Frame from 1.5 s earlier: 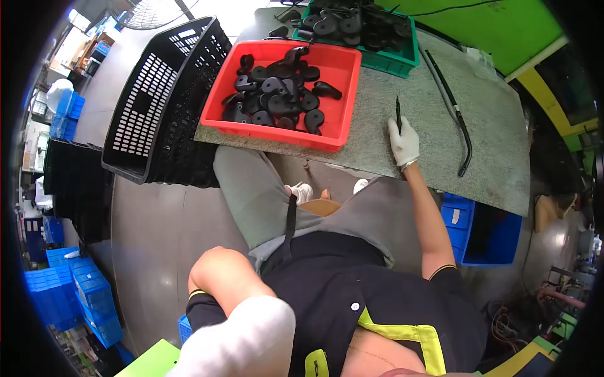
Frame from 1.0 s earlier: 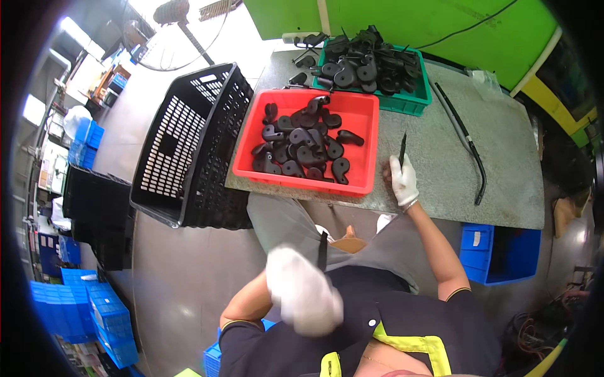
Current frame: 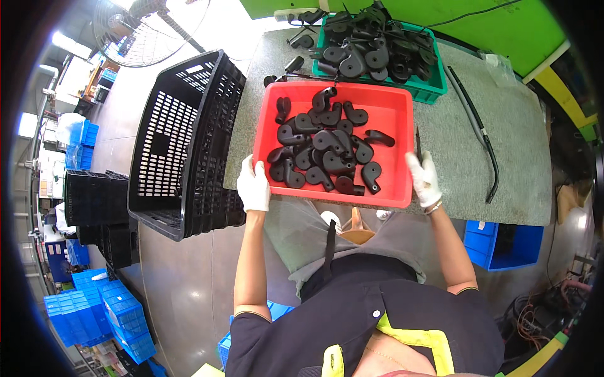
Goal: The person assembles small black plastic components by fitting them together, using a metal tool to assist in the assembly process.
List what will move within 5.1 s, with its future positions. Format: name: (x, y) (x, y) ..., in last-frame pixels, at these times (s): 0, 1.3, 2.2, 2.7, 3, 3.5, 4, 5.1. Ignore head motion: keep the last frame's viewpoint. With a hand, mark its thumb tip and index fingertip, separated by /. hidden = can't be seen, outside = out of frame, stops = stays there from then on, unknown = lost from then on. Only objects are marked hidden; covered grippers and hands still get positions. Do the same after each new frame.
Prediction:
black pen-shaped trimming tool: (419, 148) (438, 149) (444, 155) stops
thin black plastic sprue: (300, 76) (308, 78) (326, 105) (326, 116) (346, 128) (388, 130) (410, 106) (527, 181)
black plastic socket joint: (294, 65) (293, 68) (312, 89) (333, 102) (331, 114) (307, 127) (376, 155) (358, 168)
left hand: (258, 161)/(252, 154) (285, 84)/(281, 76) (296, 98)/(289, 92) (322, 137)/(302, 81) (348, 144)/(341, 98) (308, 134)/(306, 116) (381, 159)/(372, 148) (348, 173)/(345, 155)
right hand: (407, 154)/(412, 159) (442, 158)/(448, 153) (344, 120)/(346, 98) (343, 125)/(342, 111) (352, 132)/(345, 130) (393, 120)/(386, 130) (414, 102)/(387, 104) (526, 191)/(527, 189)

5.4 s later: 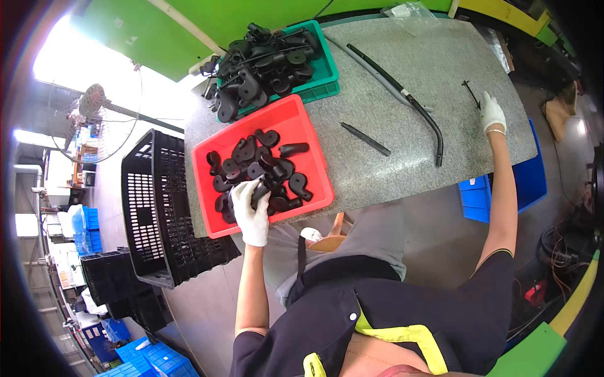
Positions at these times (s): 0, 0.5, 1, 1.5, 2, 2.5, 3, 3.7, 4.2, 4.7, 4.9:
long bent black metal tube: (406, 93) (400, 91) (441, 91) (372, 198) (361, 215) (329, 246) (328, 253) (329, 256) (332, 261) (331, 273) (332, 275)
black plastic socket joint: (259, 193) (250, 191) (260, 182) (226, 213) (231, 233) (249, 253) (251, 259) (254, 259) (256, 257) (253, 263) (252, 265)
left hand: (267, 195)/(256, 181) (254, 195)/(244, 183) (273, 188)/(254, 179) (229, 219)/(222, 206) (222, 236)/(224, 224) (237, 252)/(243, 242) (239, 258)/(245, 248) (243, 258)/(248, 249) (244, 257)/(252, 247) (242, 261)/(244, 251) (237, 262)/(245, 254)
right hand: (484, 104)/(485, 94) (409, 103)/(414, 95) (446, 107)/(447, 99) (395, 202)/(394, 203) (384, 218)/(381, 215) (383, 236)/(381, 227) (386, 242)/(382, 234) (384, 244)/(381, 238) (372, 254)/(374, 250) (370, 271)/(368, 263) (369, 274)/(368, 265)

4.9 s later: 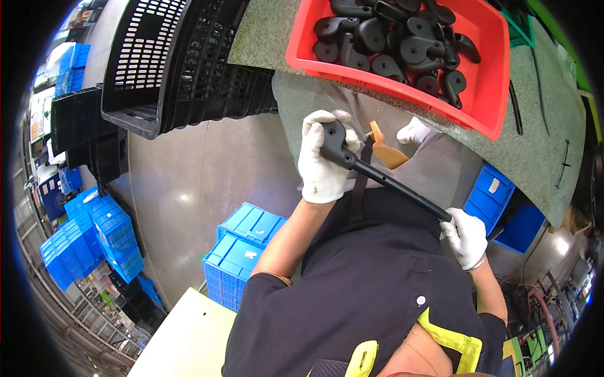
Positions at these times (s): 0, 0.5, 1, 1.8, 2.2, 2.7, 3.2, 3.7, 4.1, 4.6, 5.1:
long bent black metal tube: (445, 217) (446, 216) (444, 218) (457, 208) (550, 127) (539, 103) (547, 84) (551, 109) stops
black plastic socket joint: (335, 144) (335, 146) (335, 148) (342, 128) (341, 58) (384, 50) (380, 45) hidden hidden hidden hidden
left hand: (312, 127)/(328, 120) (310, 129)/(329, 122) (311, 131)/(330, 124) (355, 142)/(332, 110) (334, 56)/(318, 37) (388, 54)/(391, 32) (388, 50)/(387, 32) (381, 44)/(370, 22) (384, 45)/(372, 26) (391, 46)/(377, 27) (387, 39)/(365, 8)
right hand: (442, 226)/(448, 216) (442, 224)/(451, 216) (440, 223)/(448, 217) (455, 218)/(462, 208) (553, 149)/(554, 151) (541, 102)/(544, 105) (554, 76)/(555, 73) unknown

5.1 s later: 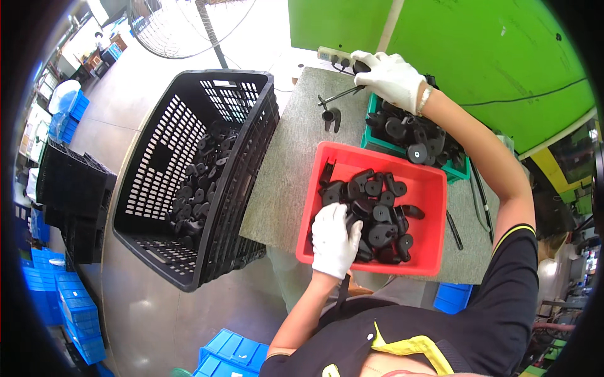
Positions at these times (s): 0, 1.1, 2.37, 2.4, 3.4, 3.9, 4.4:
thin black plastic sprue: (342, 94) (409, 228) (512, 205) (510, 205) (503, 226) stops
black plastic socket joint: (331, 118) (385, 234) (383, 226) (379, 226) (344, 229) hidden hidden
thin black plastic sprue: hidden hidden hidden hidden (439, 122) (450, 146) (400, 221)
black plastic socket joint: hidden hidden hidden hidden (383, 136) (411, 164) (363, 224)
left hand: (356, 224)/(343, 205) (378, 242)/(372, 237) (385, 229)/(390, 214) (383, 227)/(388, 212) (356, 228)/(341, 205) (385, 228)/(351, 176) (390, 241)/(383, 209)
right hand: (374, 83)/(361, 80) (417, 215)/(411, 223) (501, 210)/(502, 205) (505, 210)/(508, 206) (441, 122)/(439, 119) (461, 143)/(458, 142) (398, 222)/(394, 220)

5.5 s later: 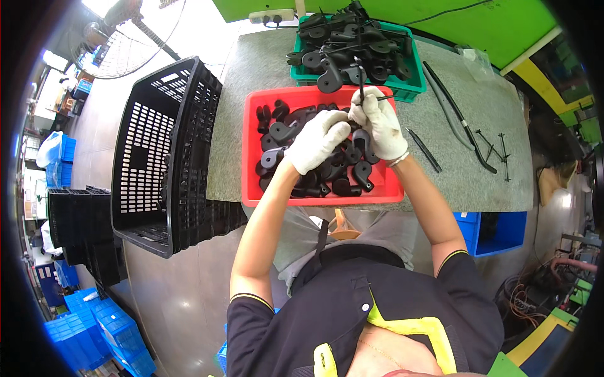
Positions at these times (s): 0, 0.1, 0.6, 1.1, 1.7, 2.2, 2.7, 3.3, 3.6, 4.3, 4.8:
thin black plastic sprue: (361, 90) (354, 95) (365, 92) (437, 86) (479, 128) stops
black plastic socket joint: (332, 123) (344, 133) (343, 135) (335, 161) (347, 161) hidden hidden hidden hidden hidden hidden
thin black plastic sprue: hidden hidden hidden hidden hidden (349, 43) (318, 75) (333, 143) (334, 134) (351, 119) (374, 101)
black plastic socket joint: hidden hidden hidden hidden (328, 78) (328, 78) (324, 121) (329, 163) (307, 134) (314, 120) (318, 122)
left hand: (351, 132)/(350, 121) (356, 138)/(351, 125) (350, 140)/(341, 122) (354, 160)/(355, 147) (361, 173)/(356, 144) (344, 190)/(336, 191) (349, 166)/(287, 120) (344, 173)/(313, 132) (304, 140)/(301, 112) (336, 118)/(323, 114) (335, 130)/(314, 106)
right hand: (368, 95)/(353, 101) (362, 96)/(350, 102) (372, 92)/(356, 94) (437, 104)/(431, 104) (492, 125)/(499, 120) (351, 47)/(361, 42) (355, 62)/(365, 58) (349, 134)/(349, 135) (354, 123)/(353, 132) (357, 118)/(358, 118) (381, 96)/(376, 98)

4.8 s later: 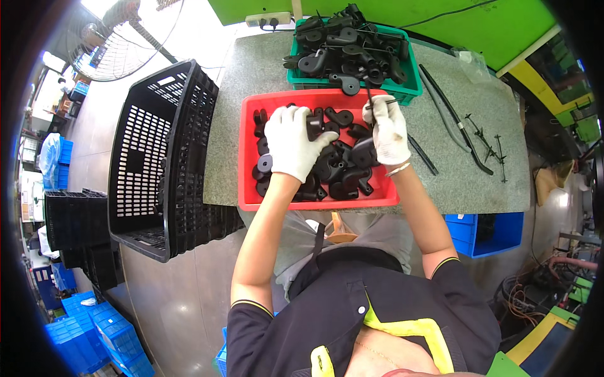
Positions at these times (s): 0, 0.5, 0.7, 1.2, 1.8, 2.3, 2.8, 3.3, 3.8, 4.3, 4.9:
thin black plastic sprue: (370, 106) (397, 96) (409, 93) (444, 102) (488, 145) (481, 141) (470, 135) stops
black plastic socket joint: (314, 126) (346, 134) (344, 139) (332, 142) (351, 149) hidden hidden hidden hidden hidden hidden
thin black plastic sprue: hidden hidden hidden hidden hidden (366, 52) (346, 50) (342, 36) (319, 110) (312, 125) (307, 117)
black plastic socket joint: hidden hidden hidden hidden (340, 38) (340, 38) (341, 38) (340, 22) (308, 98) (286, 129) (281, 123)
black plastic socket joint: hidden hidden hidden hidden (311, 64) (311, 64) (311, 64) (307, 56) (299, 142) (294, 137) (300, 174)
left hand: (331, 134)/(309, 111) (362, 143)/(347, 119) (355, 146)/(346, 131) (346, 145)/(340, 136) (361, 171)/(354, 152) (349, 195)/(334, 205) (350, 195)/(337, 205) (350, 195)/(338, 205) (321, 166)/(282, 91) (317, 139)/(296, 111) (290, 130)/(281, 111)
right hand: (377, 100)/(372, 102) (406, 97)/(390, 97) (407, 101)/(387, 104) (422, 97)/(415, 96) (488, 135)/(492, 137) (420, 59)/(423, 61) (368, 49)/(366, 45) (363, 39)/(360, 34) (337, 106)/(336, 117) (327, 122)/(324, 127) (333, 120)/(334, 118)

